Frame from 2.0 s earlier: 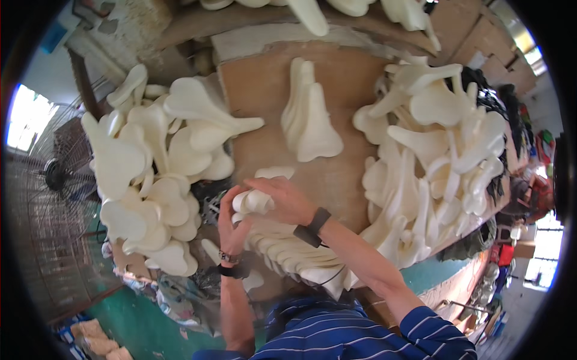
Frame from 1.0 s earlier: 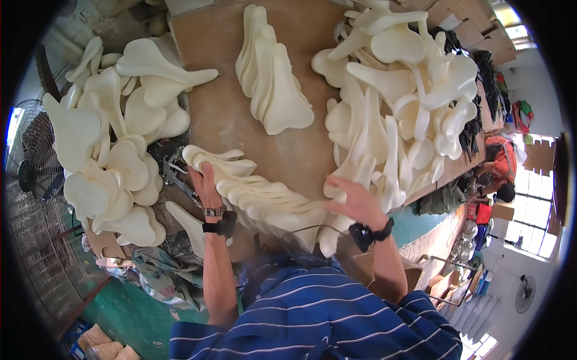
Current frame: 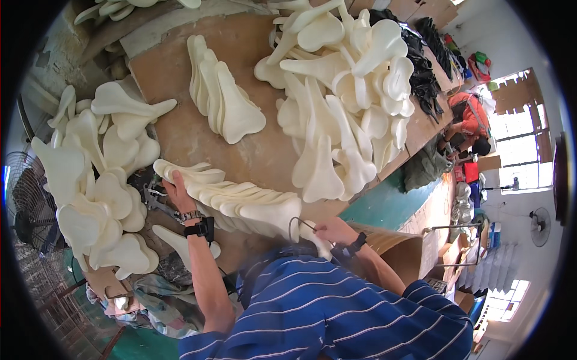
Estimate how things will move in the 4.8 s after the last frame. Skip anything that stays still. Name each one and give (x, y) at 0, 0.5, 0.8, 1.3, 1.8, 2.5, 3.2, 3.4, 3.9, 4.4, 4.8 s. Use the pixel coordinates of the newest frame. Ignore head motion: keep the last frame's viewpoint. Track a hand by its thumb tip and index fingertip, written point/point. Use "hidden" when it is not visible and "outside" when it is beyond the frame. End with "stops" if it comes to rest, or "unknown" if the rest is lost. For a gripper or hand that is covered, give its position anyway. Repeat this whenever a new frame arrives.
long nested stack of cream foam saddle pads: (233, 200) (236, 202) (236, 201) (224, 196) (253, 162) (256, 171) stops
cream foam saddle pad: (316, 238) hidden hidden hidden hidden hidden (311, 211) (311, 211) (311, 211) (308, 211) (325, 212)
left hand: (173, 171)/(171, 168) (177, 172)/(176, 169) (176, 171)/(174, 169) (162, 172)/(164, 169) (221, 117)/(219, 112) (246, 196)/(243, 189) (307, 238)/(306, 233) (302, 239)/(298, 232) (298, 244)/(299, 231) (303, 236)/(301, 225) (307, 246)/(304, 233)
right hand: (318, 234)/(316, 232) (351, 231)/(339, 241) (319, 237)/(315, 237) (262, 231)/(258, 196) (259, 206)/(269, 181) (306, 214)/(317, 201) (320, 239)/(318, 239) (310, 232)/(309, 232) (301, 223)/(305, 223) (307, 221)/(308, 221) (321, 222)/(321, 222)

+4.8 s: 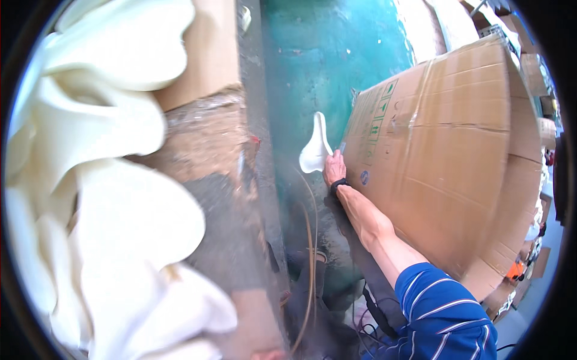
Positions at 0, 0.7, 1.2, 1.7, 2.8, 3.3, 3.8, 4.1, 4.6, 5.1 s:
cream foam saddle pad: (316, 148) outside outside (228, 358) outside (230, 354) outside outside outside outside
left hand: outside/(282, 354) (299, 346)/(285, 336) outside (230, 356)/(234, 350) outside outside/(246, 355) outside/(229, 355) outside outside outside
right hand: (328, 164)/(329, 162) (464, 341)/(466, 344) outside outside/(231, 357) (266, 357)/(255, 333) (269, 344)/(268, 328) (236, 348)/(223, 328) (259, 331)/(255, 318) (283, 341)/(269, 320) outside/(272, 350)

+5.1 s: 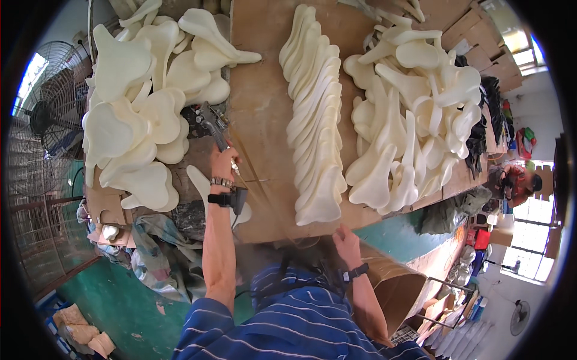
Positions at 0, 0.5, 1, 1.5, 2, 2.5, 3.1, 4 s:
metal spray gun with green nozzle ring: (214, 126) (343, 222) (423, 316) (406, 340) (384, 349) (401, 352) (390, 346) (389, 341)
cream foam saddle pad: (322, 200) (322, 200) (322, 200) (327, 198) (322, 191) (324, 193) (265, 205) (278, 218)
left hand: (234, 150)/(229, 144) (342, 254)/(344, 245) (334, 257)/(335, 249) (299, 208)/(298, 199) (293, 199)/(293, 191) (298, 201)/(296, 190) (242, 220)/(235, 211) (257, 232)/(248, 220)
right hand: (335, 235)/(340, 225) (343, 269)/(363, 232) (403, 313)/(409, 302) (390, 337)/(404, 316) (369, 344)/(382, 328) (382, 345)/(401, 328) (374, 341)/(389, 325) (372, 336)/(388, 320)

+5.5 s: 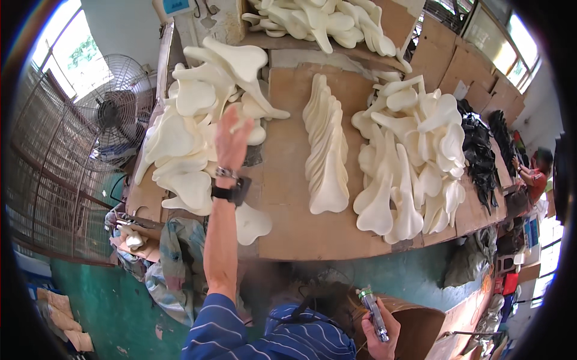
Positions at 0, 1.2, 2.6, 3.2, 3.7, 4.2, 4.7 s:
metal spray gun with green nozzle ring: (374, 314) (392, 313) (377, 297) (358, 280) (367, 286) (396, 302) (397, 289)
pair of cream foam saddle pads: (329, 187) (329, 189) (337, 204) (266, 174) (222, 65) stops
left hand: (252, 127)/(235, 115) (309, 205)/(307, 195) (318, 215)/(315, 209) (252, 196)/(247, 193) (231, 87)/(225, 80) (312, 252)/(310, 247) (309, 196)/(306, 187)
right hand: (367, 319)/(378, 300) (380, 321)/(401, 296) (368, 302)/(379, 284) (350, 287)/(356, 273) (358, 294)/(369, 274) (388, 310)/(399, 288) (392, 296)/(401, 276)

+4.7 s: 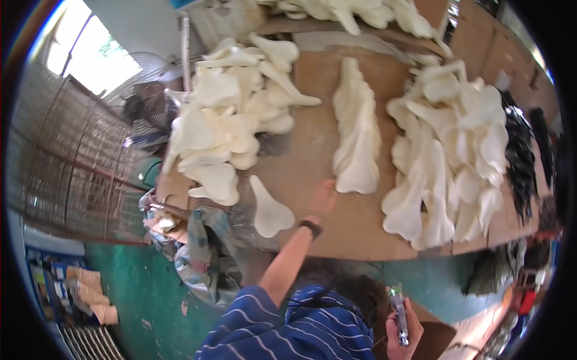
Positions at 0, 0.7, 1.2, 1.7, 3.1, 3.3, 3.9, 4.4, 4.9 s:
metal spray gun with green nozzle ring: (398, 314) (392, 314) (402, 314) (391, 315) (389, 291) (391, 285) (392, 298) (410, 293) (407, 301)
pair of cream foam saddle pads: (359, 169) (354, 177) (354, 177) (319, 204) (207, 38) (208, 48) stops
bunch of cream foam saddle pads: hidden hidden hidden hidden (353, 154) (353, 154) (353, 154) (350, 156) (351, 171)
left hand: (333, 192)/(331, 182) (333, 187)/(333, 180) (333, 187)/(332, 179) (300, 219)/(301, 210) (219, 55)/(212, 55) (281, 99)/(280, 91) (336, 167)/(334, 156) (331, 168)/(329, 159) (330, 178)/(330, 170)
right hand: (391, 320)/(406, 301) (384, 323)/(399, 300) (390, 321)/(411, 298) (383, 324)/(398, 302) (381, 295)/(387, 287) (381, 291)/(388, 280) (382, 306)/(399, 282) (398, 299)/(419, 276) (395, 310)/(412, 286)

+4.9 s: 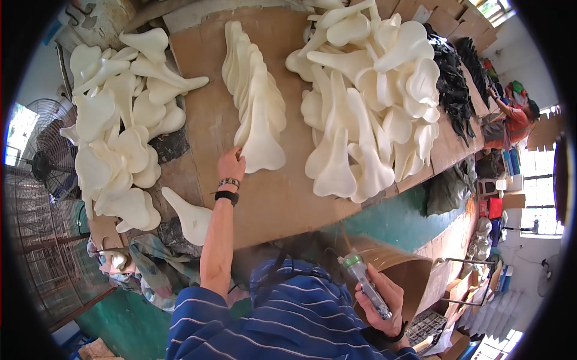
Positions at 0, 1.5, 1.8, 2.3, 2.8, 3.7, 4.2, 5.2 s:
metal spray gun with green nozzle ring: (367, 283) (350, 273) (366, 265) (357, 260) (371, 239) (368, 216) (349, 209) (322, 205)
bunch of cream foam saddle pads: (262, 144) (229, 166) (242, 152) (273, 144) (227, 172) (280, 131) (233, 139) (49, 109)
left hand: (241, 158)/(239, 149) (220, 185)/(212, 176) (229, 175)/(221, 159) (260, 159)/(250, 141) (217, 184)/(208, 175) (271, 153)/(263, 136) (231, 165)/(218, 152) (50, 122)/(57, 126)
right hand: (357, 295)/(367, 267) (348, 288)/(352, 254) (354, 274)/(371, 243) (349, 271)/(361, 240) (362, 250)/(375, 219) (356, 224)/(361, 202) (338, 218)/(342, 192) (321, 216)/(320, 198)

